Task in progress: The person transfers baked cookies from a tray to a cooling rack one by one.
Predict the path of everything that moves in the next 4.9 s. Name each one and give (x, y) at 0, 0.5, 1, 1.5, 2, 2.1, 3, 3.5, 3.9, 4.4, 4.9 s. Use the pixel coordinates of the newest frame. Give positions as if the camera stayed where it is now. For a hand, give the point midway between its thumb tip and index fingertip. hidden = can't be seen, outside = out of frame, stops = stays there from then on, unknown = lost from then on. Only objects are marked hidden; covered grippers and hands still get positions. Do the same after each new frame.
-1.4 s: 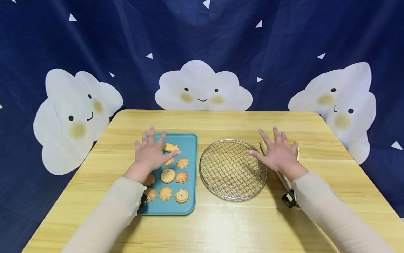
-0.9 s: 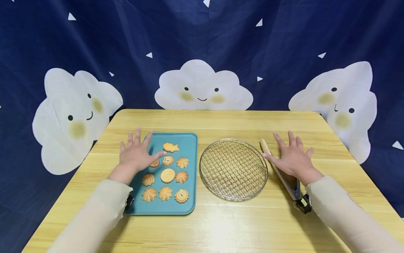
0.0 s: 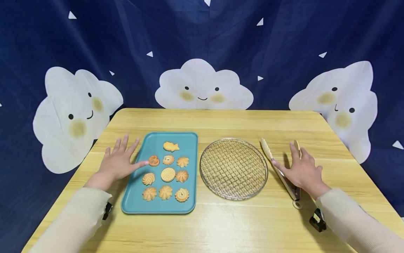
metal tongs with cream tips: (287, 174) (287, 174) (287, 174) (286, 171) (286, 171) (286, 171) (293, 156) (290, 153) (280, 153) (263, 157) (251, 158)
left hand: (140, 150) (137, 157) (136, 163) (137, 166) unknown
right hand: (283, 151) (287, 155) (289, 161) (286, 168) (288, 166) (286, 167) (293, 153) (290, 145) (275, 145) (260, 151) (247, 156)

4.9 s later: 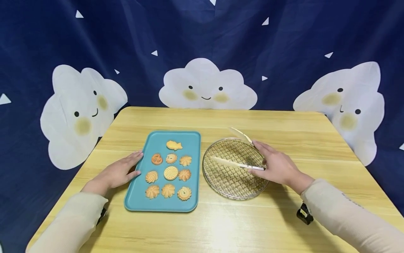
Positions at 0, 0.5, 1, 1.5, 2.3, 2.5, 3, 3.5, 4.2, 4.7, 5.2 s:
metal tongs with cream tips: (254, 157) (241, 164) (229, 173) (223, 180) (217, 183) (217, 184) (215, 184) (216, 175) (235, 163) (247, 159) (255, 157)
round ridged cookie with dark center dot: (184, 193) (184, 193) (184, 193) (184, 193) (184, 193) (184, 193) (183, 190) (182, 174) (204, 155) (216, 150) (227, 148)
right hand: (250, 156) (238, 164) (226, 174) (219, 181) (213, 186) (212, 186) (211, 186) (214, 177) (233, 164) (245, 161) (253, 158)

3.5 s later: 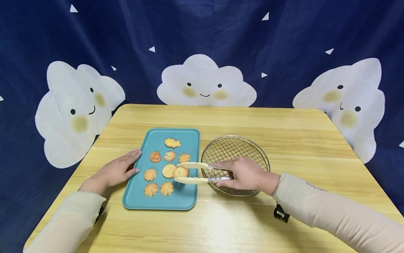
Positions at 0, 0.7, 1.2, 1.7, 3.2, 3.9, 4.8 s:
metal tongs with cream tips: (215, 174) (234, 161) (246, 158) (254, 155) (262, 153) (256, 152) (236, 158)
round ridged cookie with dark center dot: (181, 173) (203, 154) (216, 149) (226, 146) (236, 143) stops
right hand: (213, 175) (232, 163) (244, 159) (253, 156) (260, 153) (254, 152) (234, 158)

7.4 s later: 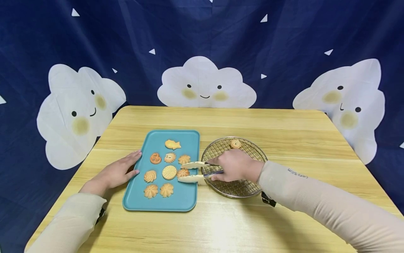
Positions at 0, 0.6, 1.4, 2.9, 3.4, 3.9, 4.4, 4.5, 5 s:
metal tongs with cream tips: (211, 169) (216, 167) (232, 159) (269, 157) (277, 159) (279, 160) (279, 159) (279, 158) (270, 156)
browned swirl cookie: (183, 174) (185, 169) (199, 153) (237, 144) (247, 147) (250, 150) stops
right hand: (208, 171) (213, 168) (229, 160) (268, 159) (276, 160) (279, 162) (279, 160) (278, 159) (269, 156)

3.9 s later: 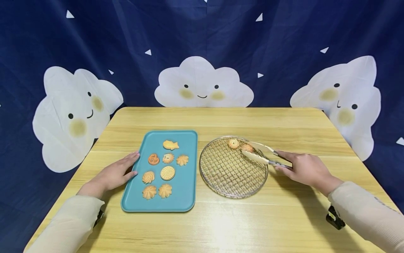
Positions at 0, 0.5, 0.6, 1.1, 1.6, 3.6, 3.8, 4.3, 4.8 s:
metal tongs with cream tips: (277, 159) (277, 157) (276, 156) (268, 154) (254, 153) (211, 157) (209, 157) stops
right hand: (276, 160) (277, 159) (276, 158) (267, 155) (253, 153) (207, 157) (206, 158) stops

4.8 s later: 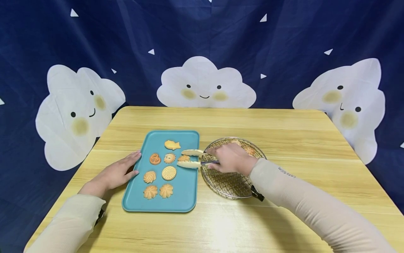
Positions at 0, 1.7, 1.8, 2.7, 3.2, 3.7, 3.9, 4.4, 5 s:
metal tongs with cream tips: (208, 159) (234, 148) (236, 149) (245, 151) (246, 152) (246, 150) (245, 151) (237, 152) (222, 158)
golden flower-shaped cookie: (184, 159) (207, 142) (209, 142) (220, 145) (222, 147) stops
right hand: (205, 160) (234, 150) (235, 150) (245, 152) (246, 154) (247, 151) (246, 151) (236, 152) (221, 158)

